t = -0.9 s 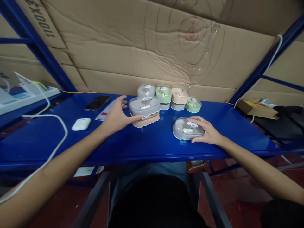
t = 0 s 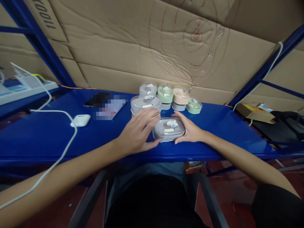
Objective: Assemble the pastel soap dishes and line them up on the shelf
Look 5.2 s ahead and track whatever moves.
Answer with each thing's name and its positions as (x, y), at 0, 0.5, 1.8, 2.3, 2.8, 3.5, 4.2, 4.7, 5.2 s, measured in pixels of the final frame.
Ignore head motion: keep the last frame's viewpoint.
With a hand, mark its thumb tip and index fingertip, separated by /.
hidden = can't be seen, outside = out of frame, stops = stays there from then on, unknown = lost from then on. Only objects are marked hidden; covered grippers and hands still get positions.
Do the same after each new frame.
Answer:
grey soap dish: (169, 130) (167, 129) (163, 128) stops
clear soap dish lid: (169, 127) (166, 125) (163, 125) stops
green soap dish: (194, 107) (193, 108) (198, 135) (197, 134) (200, 127) (214, 164) (198, 131) stops
clear soap dish lid: (194, 104) (193, 104) (201, 124) (204, 113) stops
left hand: (158, 136)/(163, 118) (162, 138)/(167, 128) (195, 145)/(191, 117) (195, 144)/(195, 133) (196, 139)/(196, 128) (203, 177)/(203, 164) (196, 143)/(193, 129) (198, 142)/(195, 128) (194, 141)/(191, 125)
right hand: (174, 145)/(172, 109) (186, 110)/(188, 101) (205, 139)/(189, 120) (202, 122)/(203, 114) (202, 122)/(202, 115) (201, 122)/(201, 113) stops

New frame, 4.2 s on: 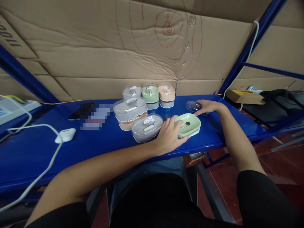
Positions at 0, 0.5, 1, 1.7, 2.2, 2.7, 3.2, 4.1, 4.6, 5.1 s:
green soap dish: (187, 125) (189, 125) (187, 125) (182, 123) (182, 123) (183, 117) (189, 108) (191, 108) (190, 106) (149, 119)
clear soap dish lid: (193, 106) (193, 106) (193, 105) (183, 119) (182, 120) (184, 114) (190, 105) (192, 105) (191, 103) (149, 115)
stacked grey and peach soap dishes: (131, 113) (131, 113) (131, 113) (131, 113) (131, 113) (131, 113) (130, 112) (127, 114) (124, 116) (120, 117)
left hand: (188, 137)/(183, 124) (190, 136)/(185, 122) (186, 135)/(181, 120) (186, 134)/(173, 109) (185, 134)/(175, 112) (185, 140)/(187, 119) (129, 114)/(111, 96) (132, 121)/(117, 103) (129, 124)/(114, 105) (126, 125)/(111, 107)
right hand: (192, 115)/(192, 107) (192, 115)/(192, 107) (193, 115)/(192, 105) (187, 133)/(173, 114) (186, 133)/(172, 114) (188, 128)/(176, 108) (188, 117)/(188, 100) (193, 114)/(189, 100) (191, 112)/(191, 99) (162, 129)/(143, 105)

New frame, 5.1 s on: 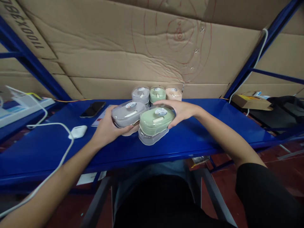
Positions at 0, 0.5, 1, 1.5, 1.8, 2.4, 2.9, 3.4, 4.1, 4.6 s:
grey soap dish: (153, 137) (153, 137) (153, 137) (153, 137) (153, 137) (153, 137) (186, 138) (202, 106) (187, 97) (188, 96)
clear soap dish lid: (152, 126) (152, 126) (152, 126) (152, 126) (152, 126) (152, 126) (184, 134) (201, 103) (187, 94) (187, 93)
green soap dish: (157, 120) (154, 122) (163, 124) (192, 122) (199, 108) (186, 101) (188, 105) stops
clear soap dish lid: (158, 116) (154, 118) (164, 119) (192, 118) (201, 105) (187, 99) (187, 99) (187, 99) hidden hidden
stacked grey and peach soap dishes: (128, 117) (127, 118) (135, 119) (163, 116) (164, 117) (160, 115) (160, 116) (160, 115) (160, 115) (168, 116)
left hand: (134, 125)/(121, 107) (133, 126)/(119, 107) (140, 128)/(123, 110) (167, 126)/(150, 108) (171, 123)/(152, 107) (166, 123)/(147, 107) (166, 123)/(148, 107) (164, 124)/(148, 107) (165, 123)/(148, 107) (171, 125)/(155, 107)
right hand: (169, 130)/(151, 106) (164, 132)/(149, 108) (169, 136)/(160, 110) (189, 134)/(196, 111) (195, 113)/(205, 103) (180, 107)/(192, 101) (194, 148)/(181, 125) (200, 110)/(205, 101) (189, 90)/(194, 92) (192, 90)/(195, 91)

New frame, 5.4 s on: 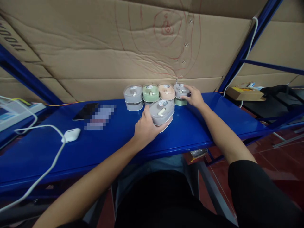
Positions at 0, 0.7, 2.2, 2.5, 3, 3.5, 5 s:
stacked grey and peach soap dishes: (162, 113) (168, 114) hidden (195, 93) stops
peach soap dish: (167, 92) (167, 92) (167, 92) (167, 92) (165, 94) (157, 105) (152, 112)
clear soap dish lid: (167, 88) (167, 88) (167, 88) (167, 88) (165, 90) (157, 101) (174, 108)
left hand: (167, 122)/(148, 106) (171, 124)/(154, 105) (173, 123)/(171, 114) (163, 116)/(160, 113) (161, 113)/(159, 111) (150, 109)/(147, 101) (153, 116)/(153, 116)
right hand: (180, 98)/(182, 86) (190, 84)/(188, 86) unknown

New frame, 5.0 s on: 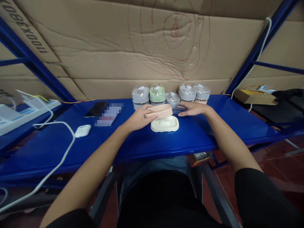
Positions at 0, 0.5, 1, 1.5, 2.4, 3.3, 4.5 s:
peach soap dish: (159, 112) (147, 112) (146, 114) (150, 106) (167, 122) (165, 122) (160, 122)
clear soap dish lid: (180, 109) (178, 110) (178, 111) (180, 110) (179, 103) (165, 118) (160, 119)
left hand: (159, 116)/(159, 116) (149, 115)/(142, 117) (146, 123)/(139, 119) (152, 117)/(146, 112) (164, 133)/(165, 113) (164, 133)/(162, 109) (162, 133)/(159, 115)
right hand: (177, 116)/(174, 107) (180, 121)/(175, 106) (178, 120)/(175, 107) (179, 119)/(175, 108) (175, 112)/(176, 99) (164, 129)/(156, 112) (162, 130)/(154, 113)

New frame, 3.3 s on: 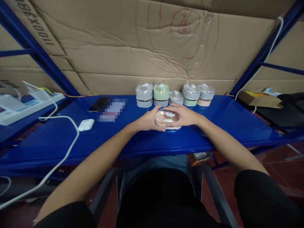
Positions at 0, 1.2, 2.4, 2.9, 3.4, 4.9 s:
peach soap dish: (168, 120) (163, 120) (164, 118) (157, 116) (154, 114) (146, 115)
clear soap dish lid: (168, 117) (163, 116) (164, 115) (156, 112) (154, 110) (146, 111)
grey soap dish: (176, 98) (176, 98) (176, 98) (174, 98) (176, 109) (179, 124)
clear soap dish lid: (176, 95) (176, 95) (176, 95) (174, 95) (176, 104) (185, 106)
left hand: (166, 131)/(165, 107) (164, 131)/(162, 113) (165, 130)/(161, 110) (157, 127)/(156, 107) (154, 117)/(154, 108) (174, 133)/(179, 126)
right hand: (167, 127)/(160, 110) (165, 128)/(157, 111) (162, 127)/(158, 110) (170, 103)/(168, 98) (170, 104)/(175, 99) (182, 113)/(182, 102)

